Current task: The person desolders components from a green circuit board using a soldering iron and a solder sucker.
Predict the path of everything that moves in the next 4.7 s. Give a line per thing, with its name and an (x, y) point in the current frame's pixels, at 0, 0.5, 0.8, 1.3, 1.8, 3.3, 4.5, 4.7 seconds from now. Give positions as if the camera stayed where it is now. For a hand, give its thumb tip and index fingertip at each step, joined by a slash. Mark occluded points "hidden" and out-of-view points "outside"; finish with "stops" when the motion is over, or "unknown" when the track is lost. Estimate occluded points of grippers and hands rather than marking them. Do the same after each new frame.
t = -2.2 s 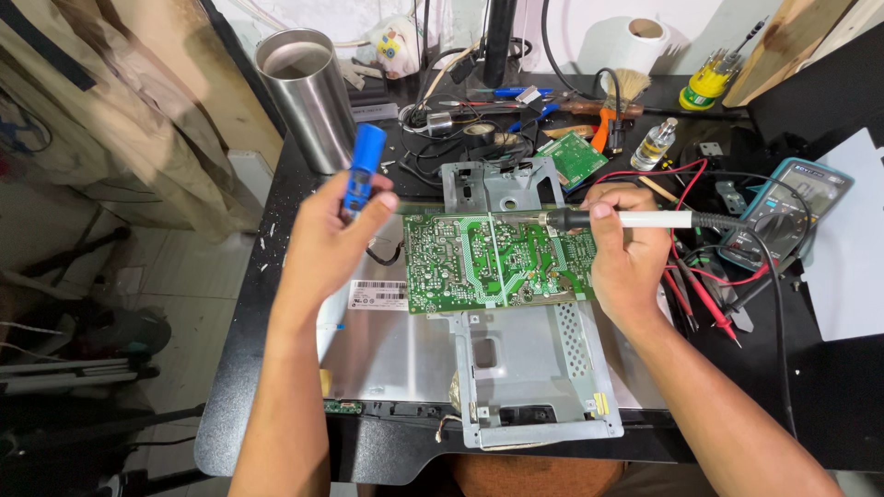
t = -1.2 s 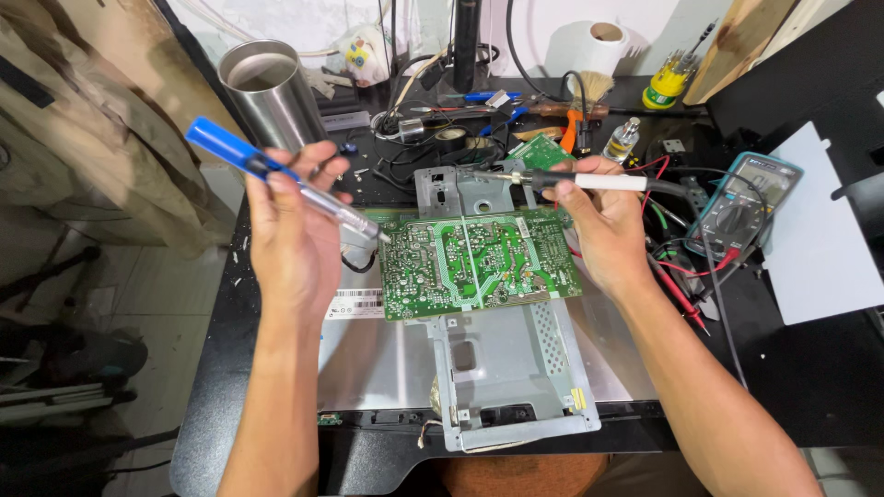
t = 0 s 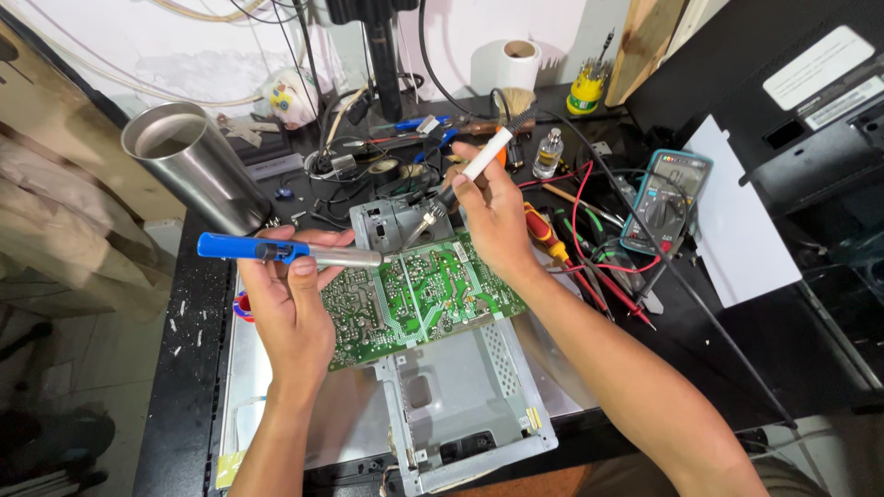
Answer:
blue and silver solder sucker: (294, 253) (287, 249) (286, 250) (294, 256) (286, 267) (308, 271) (198, 260) (143, 272)
left hand: (306, 251)/(290, 230) (293, 248)/(281, 229) (289, 247)/(281, 230) (301, 255)/(289, 235) (288, 266)/(279, 248) (317, 272)/(304, 251) (195, 260)/(185, 231) (78, 283)/(129, 242)

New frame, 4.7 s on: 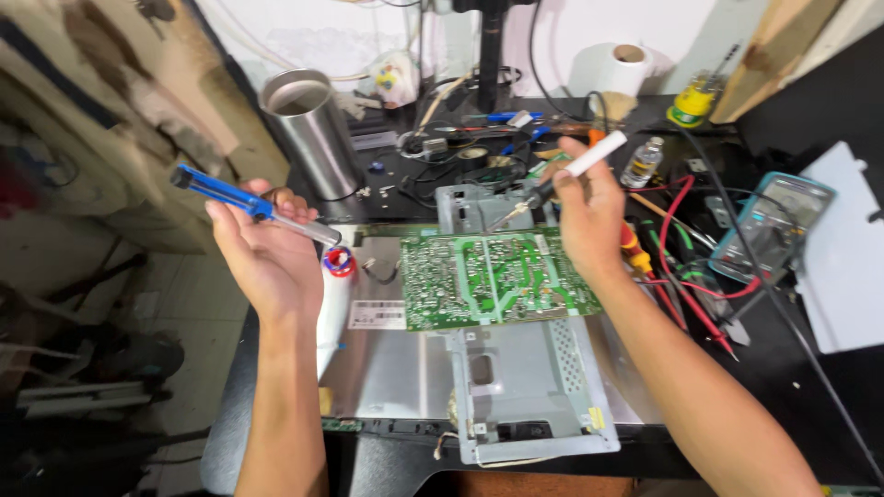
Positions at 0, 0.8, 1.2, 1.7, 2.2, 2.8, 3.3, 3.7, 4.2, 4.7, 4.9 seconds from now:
blue and silver solder sucker: (261, 210) (192, 232) (244, 211) (360, 213) (393, 227) (406, 237) (414, 242) (423, 244) (393, 231) (213, 226) (201, 239)
left hand: (212, 210)/(253, 181) (177, 224)/(194, 221) (225, 208)/(238, 187) (356, 219)/(350, 188) (409, 232)/(393, 209) (423, 244)/(410, 223) (434, 251)/(417, 230) (440, 252)/(426, 228) (420, 236)/(403, 213) (124, 230)/(212, 208) (99, 234)/(189, 230)

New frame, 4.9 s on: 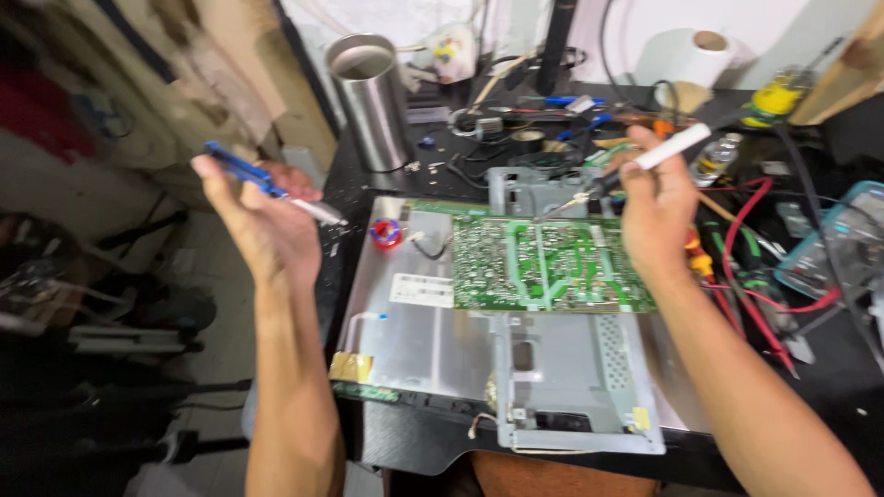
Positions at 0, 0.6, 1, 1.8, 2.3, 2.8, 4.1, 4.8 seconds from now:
blue and silver solder sucker: (275, 188) (246, 184) (351, 171) (455, 199) (480, 213) (491, 221) (292, 188) (263, 184)
white-handled soldering iron: (619, 174) (620, 177) (618, 179) (619, 179) (620, 177) (620, 179) (647, 172) (650, 170)
left hand: (187, 172)/(264, 178) (221, 175)/(252, 175) (344, 171)/(349, 146) (469, 207)/(459, 181) (496, 224)/(486, 199) (510, 233)/(499, 206) (217, 175)/(287, 180) (236, 174)/(266, 176)
right hand: (629, 169)/(634, 135) (629, 170)/(630, 141) (629, 173)/(635, 139) (628, 170)/(631, 138) (629, 171)/(632, 139) (629, 171)/(633, 139) (655, 165)/(659, 137) (662, 159)/(664, 135)

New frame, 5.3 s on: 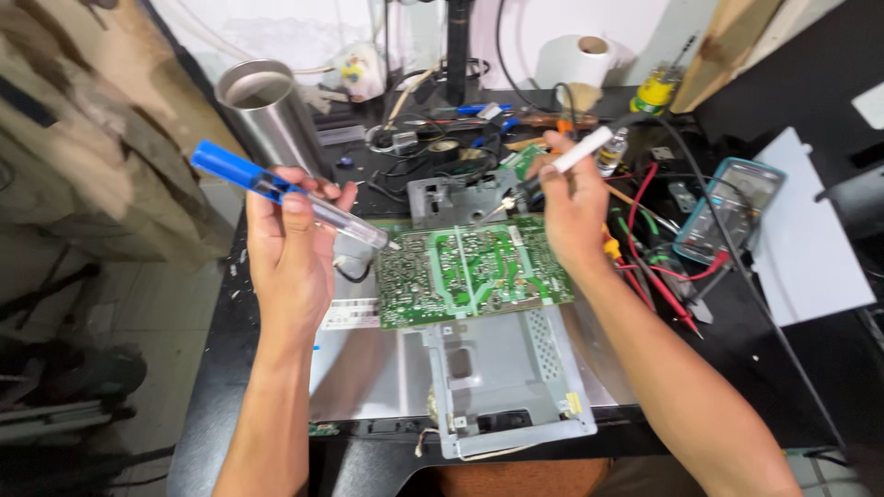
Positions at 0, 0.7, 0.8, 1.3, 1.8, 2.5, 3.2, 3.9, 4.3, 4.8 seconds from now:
blue and silver solder sucker: (293, 197) (392, 206) (390, 207) (386, 214) (391, 218) (405, 222) (407, 226) (414, 226) (353, 206) (166, 235)
left hand: (288, 194)/(291, 178) (405, 212)/(395, 190) (406, 213)/(395, 193) (402, 216)/(390, 198) (406, 223)/(387, 196) (425, 231)/(403, 208) (427, 235)/(407, 212) (433, 234)/(420, 217) (374, 206)/(356, 191) (49, 241)/(151, 223)

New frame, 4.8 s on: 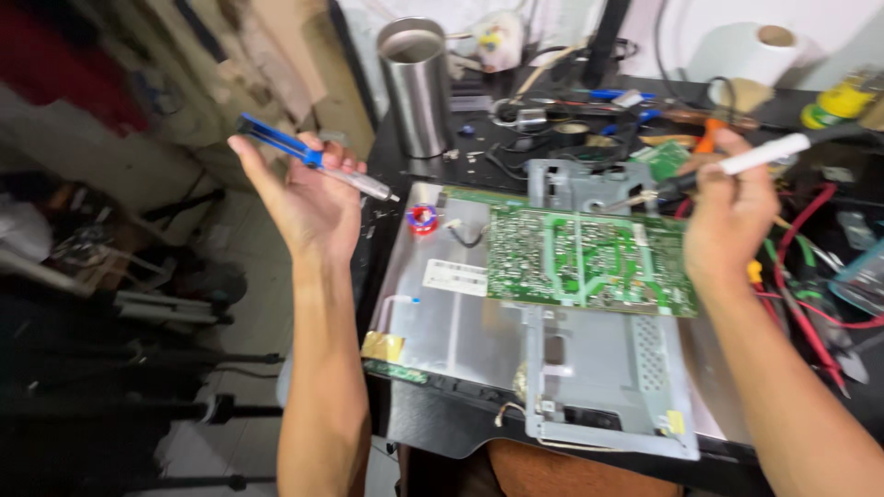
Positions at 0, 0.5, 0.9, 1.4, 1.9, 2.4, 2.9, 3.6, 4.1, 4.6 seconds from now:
blue and silver solder sucker: (316, 160) (300, 163) (301, 163) (399, 144) (500, 173) (519, 187) (528, 188) (539, 196) (546, 198) (550, 203)
white-handled soldering iron: (702, 175) (706, 172) (707, 175) (697, 176) (686, 178) stops
left hand: (230, 146)/(307, 146) (268, 142)/(301, 159) (271, 147)/(298, 157) (387, 141)/(392, 119) (508, 177)/(499, 153) (532, 195)/(523, 169) (540, 196)/(533, 171) (555, 210)/(549, 182) (559, 213)/(556, 189) (565, 216)/(560, 192)
right hand: (709, 166)/(716, 137) (716, 166)/(720, 139) (718, 171)/(721, 141) (705, 171)/(715, 139) (698, 170)/(708, 138) (695, 169)/(703, 137) stops

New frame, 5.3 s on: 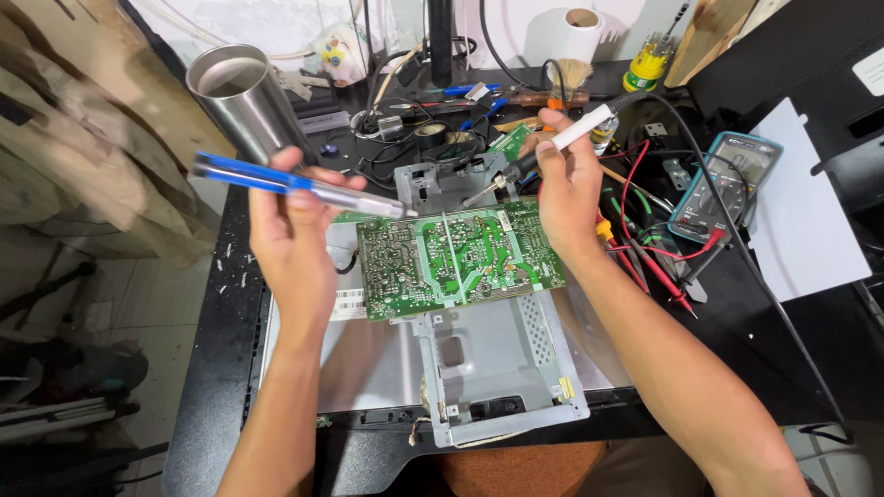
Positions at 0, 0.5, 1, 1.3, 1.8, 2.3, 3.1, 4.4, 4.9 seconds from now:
blue and silver solder sucker: (303, 186) (233, 205) (144, 235) (130, 231) (119, 238) (260, 205) (138, 223) (200, 202) (331, 209)
white-handled soldering iron: (536, 156) (527, 169) (540, 161) (540, 159) (541, 161) (527, 173) (531, 168) (524, 174) (523, 175)
left hand: (313, 187)/(303, 155) (126, 204)/(233, 206) (90, 226)/(148, 234) (96, 225)/(130, 226) (101, 228)/(131, 225) (247, 204)/(254, 177) (138, 210)/(140, 193) (199, 202)/(194, 175) (333, 211)/(318, 188)
right hand: (544, 146)/(546, 115) (530, 160)/(531, 129) (542, 150)/(542, 127) (543, 153)/(543, 133) (543, 154)/(544, 132) (528, 164)/(528, 136) (532, 155)/(532, 135) (531, 163)/(527, 135) (526, 164)/(527, 137)

